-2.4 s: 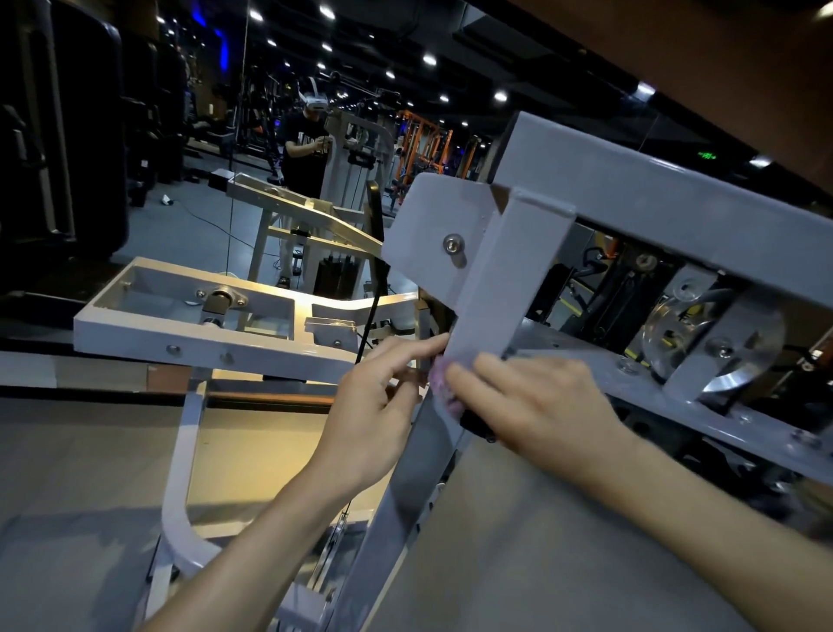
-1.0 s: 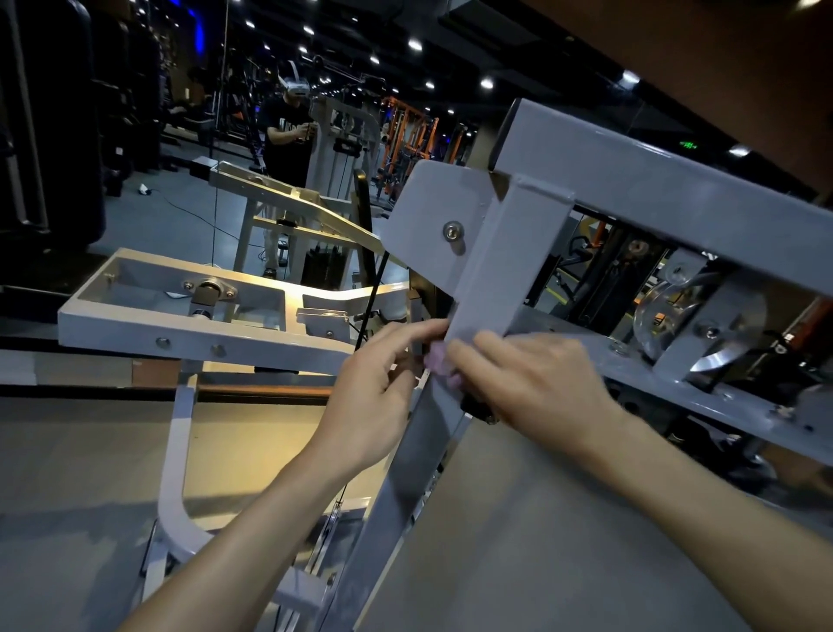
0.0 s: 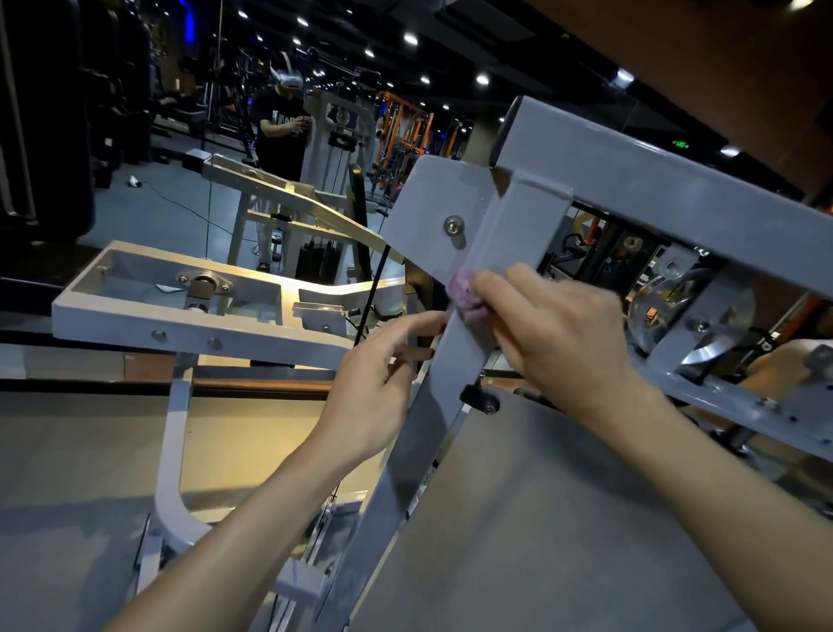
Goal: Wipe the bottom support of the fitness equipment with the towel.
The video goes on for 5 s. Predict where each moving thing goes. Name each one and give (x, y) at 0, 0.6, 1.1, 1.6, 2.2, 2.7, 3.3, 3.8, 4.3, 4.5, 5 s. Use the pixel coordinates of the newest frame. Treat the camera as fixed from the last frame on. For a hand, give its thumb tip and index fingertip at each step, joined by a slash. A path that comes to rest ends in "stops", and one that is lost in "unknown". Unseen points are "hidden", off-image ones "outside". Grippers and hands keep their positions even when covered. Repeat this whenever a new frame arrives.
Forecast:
small purple towel: (465, 295) (432, 372) (456, 321) (473, 327) (417, 399) (426, 382) (413, 427) (421, 417) (406, 448) (417, 410) (404, 455)
left hand: (403, 359)/(446, 315) (374, 395)/(409, 352) (361, 416)/(395, 376) (371, 450)/(405, 405) (358, 473)/(394, 427) (335, 452)/(374, 420) (335, 455)/(372, 429) (340, 481)/(372, 446) (336, 513)/(365, 475) (343, 503)/(371, 467) (346, 502)/(376, 478)
right hand: (478, 287)/(489, 283) (448, 355)/(462, 359) (475, 310)/(480, 309) (489, 321)/(485, 314) (434, 397)/(442, 401) (444, 364)/(455, 376) (438, 406)/(443, 412) (436, 392)/(450, 394) (417, 427)/(434, 428) (436, 396)/(445, 399) (414, 441)/(430, 432)

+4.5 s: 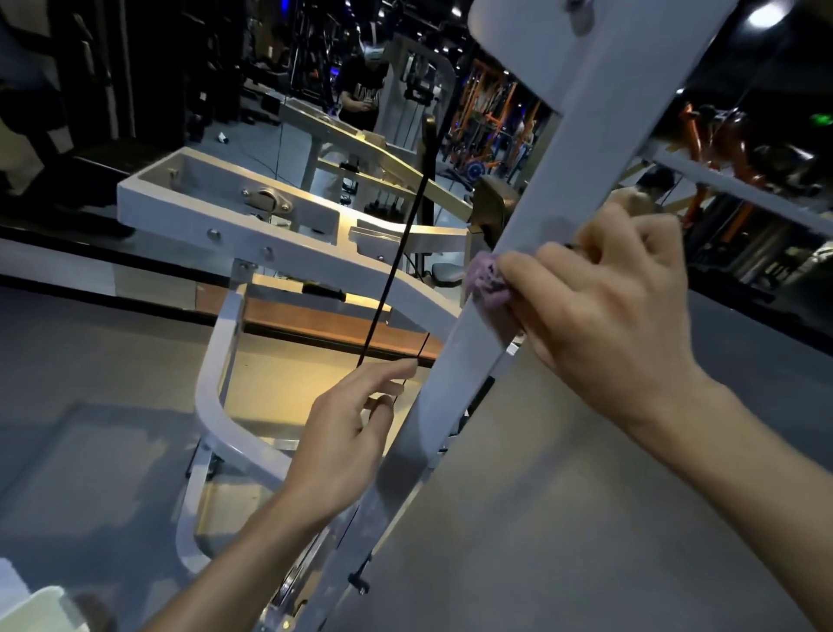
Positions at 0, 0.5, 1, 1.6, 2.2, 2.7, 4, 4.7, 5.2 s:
small purple towel: (487, 280) (462, 342) (486, 325) (470, 341) (441, 359) (493, 277) (560, 203) (653, 50) (701, 22)
left hand: (378, 400)/(416, 362) (382, 408)/(420, 382) (386, 428)/(410, 406) (397, 428)/(415, 405) (396, 408)/(414, 366) (428, 350)/(441, 324) (503, 220)/(523, 204) (622, 71)/outside outside
right hand: (516, 262)/(529, 268) (478, 320)/(499, 319) (490, 322)/(517, 306) (465, 345)/(497, 318) (464, 337)/(482, 345) (517, 257)/(538, 264) (538, 231)/(569, 199) (579, 286)/(606, 247) (652, 352)/(685, 331)

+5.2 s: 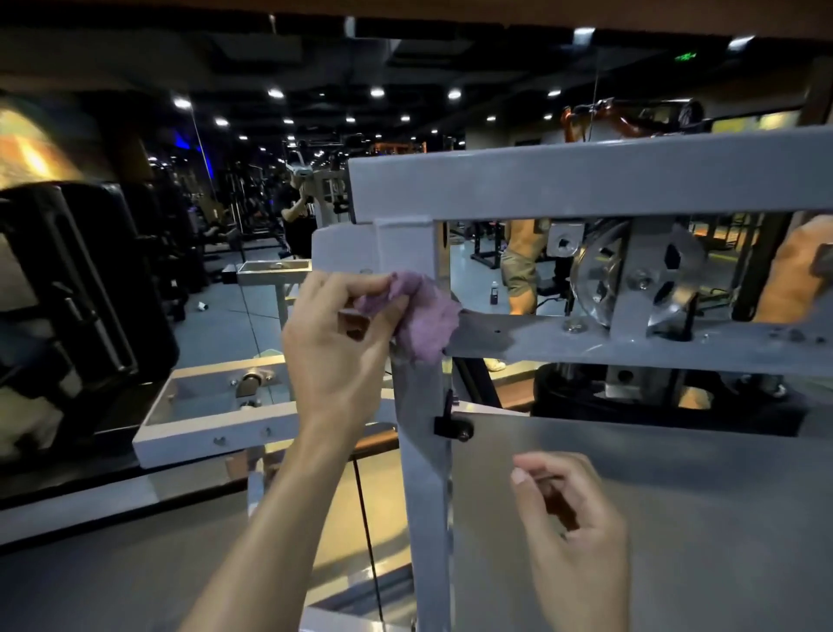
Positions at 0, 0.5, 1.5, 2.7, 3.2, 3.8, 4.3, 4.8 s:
small purple towel: (419, 314) (414, 363) (386, 335) (327, 306) (375, 257) (367, 237) (373, 241) (378, 267)
left hand: (403, 296)/(391, 276) (401, 342)/(394, 322) (365, 324)/(360, 300) (328, 306)/(338, 294) (371, 274)/(367, 253) (359, 247)/(363, 230) (370, 263)/(365, 234) (376, 298)/(368, 266)
right hand: (513, 479)/(511, 473) (492, 500)/(487, 497) (457, 481)/(453, 464) (336, 372)/(328, 348) (381, 364)/(369, 355) (398, 361)/(383, 357) (407, 369)/(393, 358) (406, 381)/(388, 371)

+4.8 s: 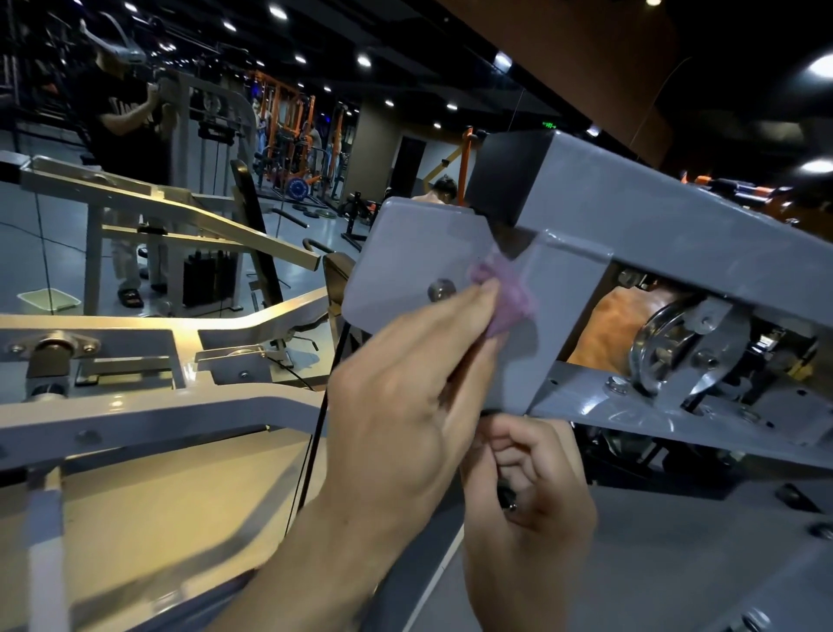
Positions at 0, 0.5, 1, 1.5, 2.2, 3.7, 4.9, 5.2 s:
small purple towel: (502, 292) (466, 369) (448, 403) (458, 391) (421, 415) (423, 397) (398, 470) (400, 436)
left hand: (487, 334)/(482, 285) (460, 398)/(454, 345) (439, 426)/(436, 380) (441, 412)/(440, 376) (415, 443)/(407, 400) (413, 427)/(407, 389) (395, 500)/(388, 456) (402, 470)/(396, 428)
right hand: (476, 442)/(470, 433) (484, 443)/(473, 430) (506, 454)/(479, 450) (499, 457)/(477, 451) (505, 457)/(481, 448) (503, 462)/(480, 452) (476, 505)/(486, 452) (473, 503)/(482, 451)

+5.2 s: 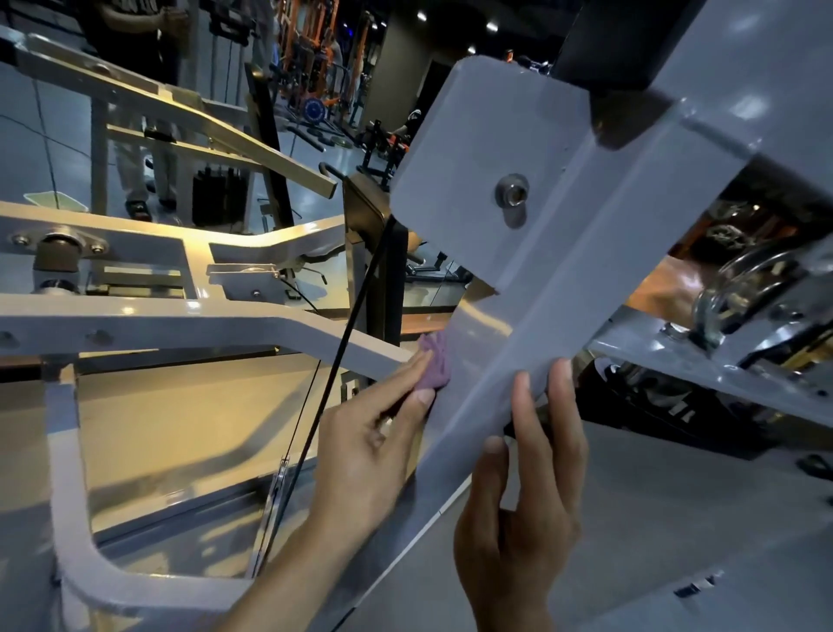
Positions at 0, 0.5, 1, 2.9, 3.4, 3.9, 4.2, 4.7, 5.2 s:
small purple towel: (432, 361) (430, 393) (427, 436) hidden hidden hidden hidden hidden hidden
left hand: (431, 395)/(428, 352) (431, 426)/(429, 382) (425, 466)/(422, 417) unknown

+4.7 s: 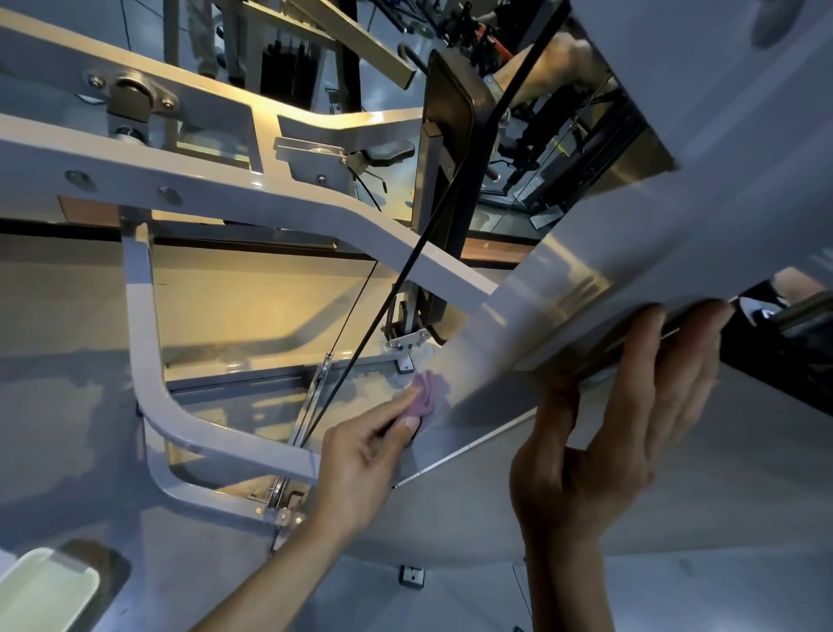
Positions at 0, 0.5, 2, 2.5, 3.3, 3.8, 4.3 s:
small purple towel: hidden hidden (381, 428) (379, 426) (366, 442) (355, 423) (336, 498)

